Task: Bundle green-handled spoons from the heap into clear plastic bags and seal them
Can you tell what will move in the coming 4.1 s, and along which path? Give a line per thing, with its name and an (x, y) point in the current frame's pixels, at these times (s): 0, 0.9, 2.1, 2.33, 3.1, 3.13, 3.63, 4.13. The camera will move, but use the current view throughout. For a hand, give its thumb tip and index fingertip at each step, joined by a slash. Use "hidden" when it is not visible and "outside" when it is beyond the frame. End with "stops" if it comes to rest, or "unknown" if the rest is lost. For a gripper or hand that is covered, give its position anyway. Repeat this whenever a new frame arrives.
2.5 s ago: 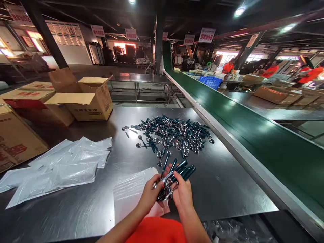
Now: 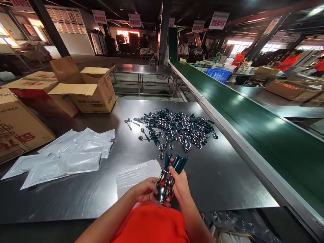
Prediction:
bundle of green-handled spoons: (168, 178) (169, 176) (162, 172) (165, 175) (170, 180) stops
left hand: (159, 195)/(169, 186) (169, 185)/(171, 184) (162, 183)/(165, 174) (165, 178)/(167, 175) (175, 190)/(173, 187) (175, 189)/(173, 187) (168, 182)/(168, 183) (167, 181)/(167, 180)
right hand: (170, 166)/(172, 160) (174, 162)/(174, 163) (186, 165)/(190, 166) (171, 168)/(175, 169) (170, 166)/(174, 165) (170, 166)/(174, 165) (168, 167)/(171, 166) (168, 168)/(171, 169)

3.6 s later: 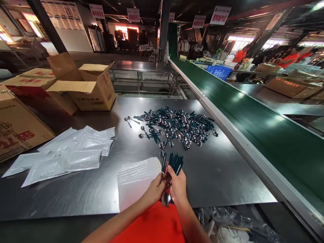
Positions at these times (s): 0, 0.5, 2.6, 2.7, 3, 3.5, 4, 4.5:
bundle of green-handled spoons: (169, 175) (169, 177) (168, 177) (168, 177) (169, 179) (168, 176) (158, 169) (156, 161)
left hand: (169, 179)/(168, 179) (168, 178)/(167, 177) (161, 173)/(163, 175) (162, 174)/(163, 176) (163, 175)/(166, 185) (160, 172)/(163, 182) (155, 168)/(154, 176) (153, 160)/(152, 166)
right hand: (169, 164)/(171, 163) (168, 165)/(171, 166) (165, 179)/(166, 168) (165, 179)/(166, 168) (166, 179)/(167, 168) (166, 175)/(168, 161) (177, 153)/(172, 151) (155, 164)/(155, 165)

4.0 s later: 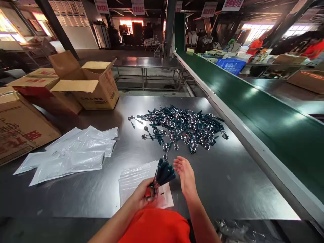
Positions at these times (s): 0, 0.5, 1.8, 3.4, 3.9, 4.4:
bundle of green-handled spoons: (160, 177) (159, 169) (151, 166) hidden hidden (152, 164)
green-handled spoon: hidden hidden (180, 176) hidden hidden (159, 167)
left hand: (157, 176)/(156, 184) (156, 167)/(155, 174) (148, 171)/(149, 176) unknown
right hand: (183, 162)/(177, 159) (157, 172)/(158, 172) (173, 177)/(172, 176) unknown

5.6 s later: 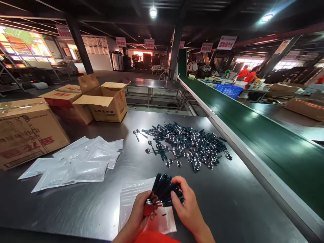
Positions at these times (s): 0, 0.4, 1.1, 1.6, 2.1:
bundle of green-handled spoons: (159, 194) (161, 195) (163, 198) (166, 202) (165, 206)
left hand: (153, 189)/(155, 199) (153, 190)/(156, 200) (155, 193)/(156, 205) (158, 195)/(157, 208) (156, 195)/(152, 210)
right hand: (174, 189)/(170, 183) (177, 190)/(169, 180) (173, 186)/(167, 182) (171, 188)/(172, 177) (170, 195)/(171, 188)

